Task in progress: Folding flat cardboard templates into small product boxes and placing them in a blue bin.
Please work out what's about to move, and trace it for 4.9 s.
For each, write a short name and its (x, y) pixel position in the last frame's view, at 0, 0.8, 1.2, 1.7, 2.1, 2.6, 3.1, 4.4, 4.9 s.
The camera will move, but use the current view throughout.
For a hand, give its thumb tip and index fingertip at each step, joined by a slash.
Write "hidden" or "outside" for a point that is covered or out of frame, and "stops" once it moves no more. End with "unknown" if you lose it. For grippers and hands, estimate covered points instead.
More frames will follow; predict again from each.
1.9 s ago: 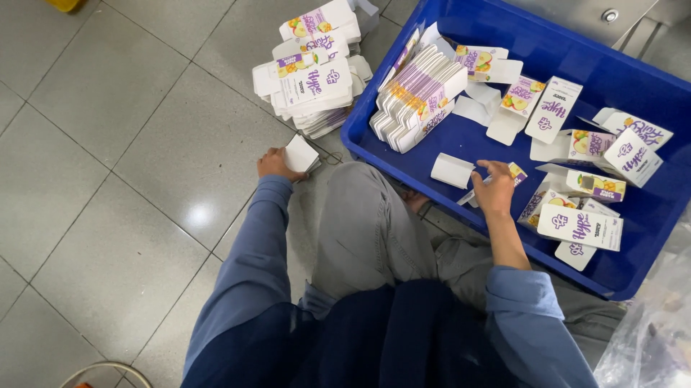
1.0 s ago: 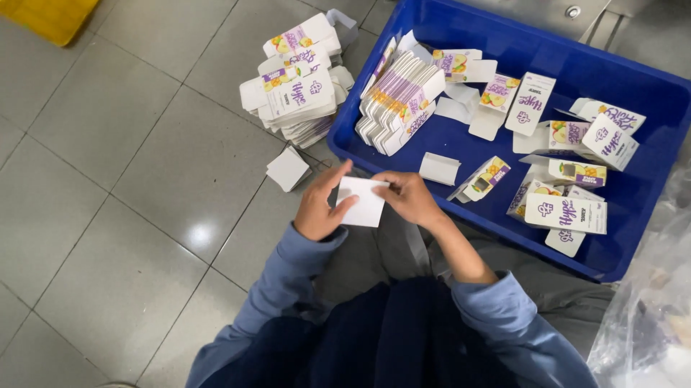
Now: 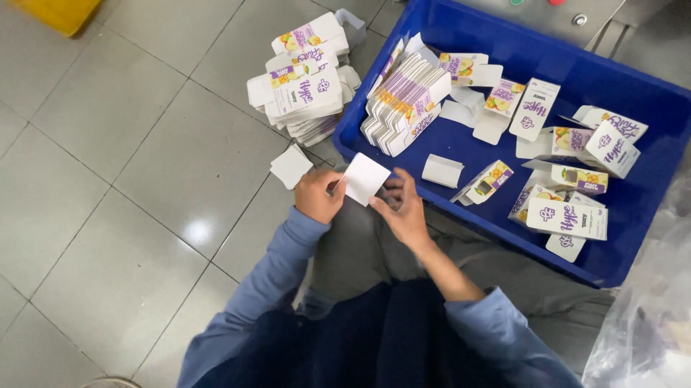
white card insert: (365, 178) (355, 211) (356, 211) (445, 160) (446, 169) stops
white card insert: (290, 166) (290, 166) (290, 166) (290, 166) (298, 160) (296, 161) (328, 167) (364, 210) (351, 214)
left hand: (347, 178)/(342, 179) (350, 193)/(344, 196) (334, 208)/(347, 204) (278, 172)/(276, 162) (305, 182)/(281, 149) (304, 181)/(279, 156) (347, 186)/(306, 151) (355, 209)/(342, 171) (343, 205)/(347, 199)
right hand: (370, 201)/(395, 171) (362, 190)/(367, 199) (376, 209)/(363, 206) (463, 154)/(458, 151) (460, 172)/(466, 150) (461, 173)/(463, 158) (378, 184)/(381, 164) (376, 194)/(370, 187) (357, 203)/(360, 205)

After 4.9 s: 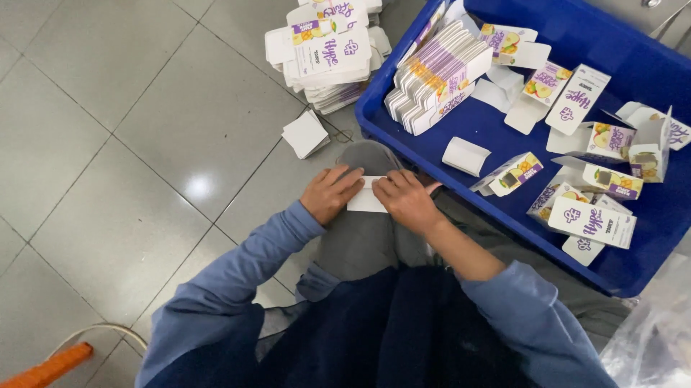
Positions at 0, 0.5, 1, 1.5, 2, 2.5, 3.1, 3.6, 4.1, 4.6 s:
white card insert: (367, 196) (389, 173) (378, 201) (370, 200) (382, 191) (486, 155) (486, 155) (486, 155) (468, 149) (470, 152)
fruit-print product box: (513, 175) (513, 175) (513, 175) (513, 175) (513, 175) (513, 175) (544, 166) (511, 128) (471, 87) (468, 86)
left hand: (359, 186)/(364, 180) (369, 167)/(360, 175) (368, 185)/(377, 173) (358, 193)/(364, 187) (346, 165)/(361, 148) (381, 190)/(370, 161) (383, 188)/(373, 159) (492, 154)/(483, 115) (465, 114)/(447, 83) (462, 110)/(445, 79)
right hand: (374, 185)/(378, 188) (399, 190)/(427, 151) (388, 187)/(377, 179) (381, 201)/(378, 194) (398, 179)/(392, 173) (488, 150)/(489, 126) (557, 185)/(564, 154) (504, 162)/(537, 108) (484, 146)/(486, 142) (488, 146)/(489, 142)

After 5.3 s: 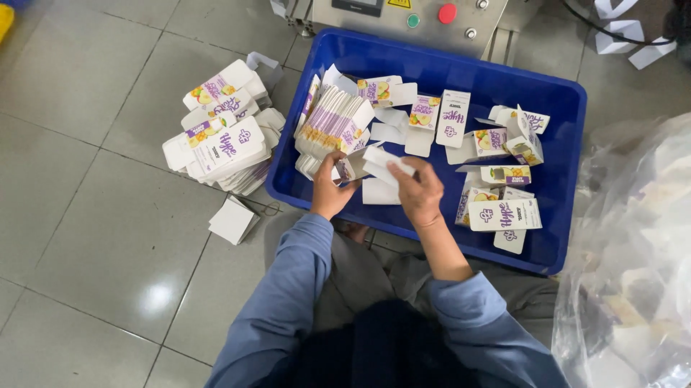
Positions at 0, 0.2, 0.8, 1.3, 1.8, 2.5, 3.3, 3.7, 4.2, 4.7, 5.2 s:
white card insert: (379, 192) (379, 192) (379, 192) (379, 192) (379, 192) (379, 192) (379, 192) (379, 192) (379, 192) (383, 192) (421, 164)
white card insert: (387, 165) (368, 166) hidden hidden hidden hidden hidden hidden hidden hidden hidden
fruit-print product box: (348, 167) (344, 167) (352, 157) (353, 157) (354, 157) (439, 185) (456, 180) stops
fruit-print product box: (423, 113) (423, 113) (423, 113) (423, 113) (423, 113) (423, 113) (423, 113) (416, 127) (357, 164) (356, 160) (351, 165)
left hand: (359, 181)/(345, 159) (359, 178)/(343, 160) (357, 173)/(340, 156) (357, 174)/(342, 156) (360, 171)/(344, 154) (357, 166)/(344, 149) (358, 165)/(353, 156) (368, 175)/(354, 143) (377, 175)/(346, 138) (370, 176)/(342, 143) (362, 186)/(344, 154)
right hand: (401, 165)/(388, 165) (380, 169)/(365, 170) (364, 163)/(361, 168) (362, 161)/(364, 167) (362, 163)/(361, 163) (438, 173)/(445, 169) (418, 169)/(418, 163) (391, 148)/(406, 129) (388, 183)/(387, 170) (393, 187)/(393, 186) (428, 173)/(431, 164)

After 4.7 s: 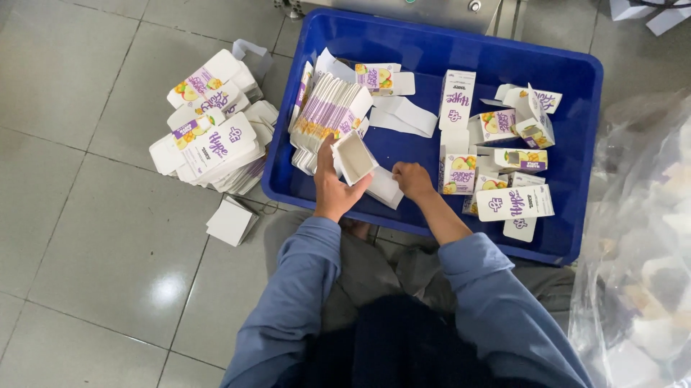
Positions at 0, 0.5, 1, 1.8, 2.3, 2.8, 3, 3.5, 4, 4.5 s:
white card insert: (384, 186) (422, 173) hidden hidden hidden hidden hidden hidden hidden hidden
fruit-print product box: (354, 157) (350, 161) (361, 175) (369, 185) (369, 186) (378, 166) (418, 147) (398, 128) stops
fruit-print product box: (497, 125) (497, 125) (497, 125) (497, 125) (497, 125) (497, 125) (497, 125) (489, 111) (515, 81) (334, 141)
left hand: (370, 172)/(337, 140) (362, 182)/(341, 149) (364, 197)/(355, 153) (370, 204)/(368, 159) (374, 201)/(370, 160) (384, 195)/(349, 142) (374, 181)/(348, 144) (366, 165)/(352, 145) (372, 166)/(359, 144) (366, 158)/(326, 136)
right hand: (395, 177)/(395, 175) (432, 163)/(435, 152) (405, 167)/(390, 173) (376, 184)/(377, 190) (367, 189)/(366, 190) (381, 165)/(382, 157) (417, 136)/(417, 122) (485, 122)/(486, 121) (522, 102)/(527, 96) (392, 163)/(397, 156)

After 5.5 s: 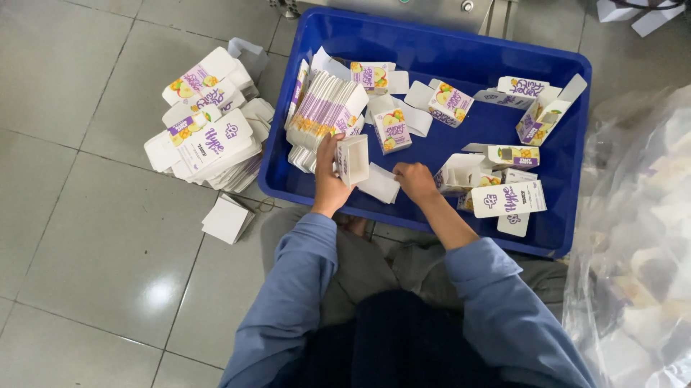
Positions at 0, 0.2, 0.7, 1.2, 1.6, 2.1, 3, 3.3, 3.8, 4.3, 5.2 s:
white card insert: (379, 183) (381, 183) (398, 174) (381, 180) (432, 164) (394, 182) hidden hidden hidden hidden hidden
fruit-print product box: (352, 160) (347, 158) (341, 155) (335, 169) (370, 174) (386, 179) (385, 180) (383, 172) (504, 100) (494, 126) (494, 126)
fruit-print product box: (449, 103) (449, 103) (449, 103) (449, 103) (449, 103) (449, 103) (449, 103) (449, 103) (449, 103) (443, 86) (379, 142)
left hand: (361, 171)/(341, 133) (362, 171)/(334, 132) (374, 165)/(353, 156) (376, 173)/(356, 162) (386, 188)/(361, 149) (390, 205)/(383, 158) (394, 197)/(377, 157) (392, 195)/(368, 149) (382, 177)/(354, 141) (382, 167)/(362, 139) (381, 164)/(364, 137)
right hand: (398, 178)/(396, 174) (399, 173)/(398, 170) (413, 186)/(414, 175) (394, 184)/(394, 174) (435, 177)/(445, 150) (411, 188)/(385, 176) (385, 191)/(394, 197) (387, 193)/(379, 193) (490, 120)/(494, 117) (434, 107)/(455, 77) (392, 179)/(395, 171)

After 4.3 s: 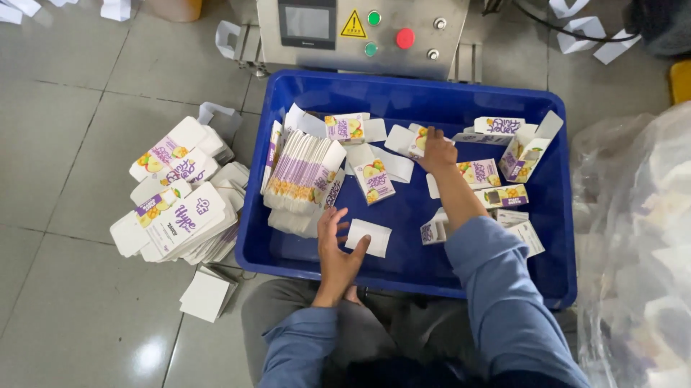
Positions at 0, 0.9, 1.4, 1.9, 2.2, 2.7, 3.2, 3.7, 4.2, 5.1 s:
white card insert: (368, 237) (368, 237) (374, 249) (393, 221) (379, 250) (354, 259) hidden hidden hidden hidden
fruit-print product box: (423, 143) (363, 235) (360, 246) (344, 240) (346, 244) (347, 243) (343, 256) (343, 250) (344, 253) (347, 248)
left hand: (369, 237)/(346, 209) (368, 233)/(348, 210) (359, 230)/(345, 212) (353, 231)/(329, 208) (360, 237)/(340, 214) (357, 233)/(340, 215) (354, 237)/(340, 218) (358, 235)/(334, 217) (358, 234)/(335, 216) (366, 239)/(340, 216)
right hand: (417, 158)/(433, 128) (381, 233)/(384, 224) (386, 231)/(385, 231) (405, 223)/(405, 207) (404, 223)/(384, 222) (367, 223)/(351, 229) (347, 232)/(346, 230) (353, 228)/(345, 230) (352, 228)/(344, 236) (329, 256)/(336, 231)

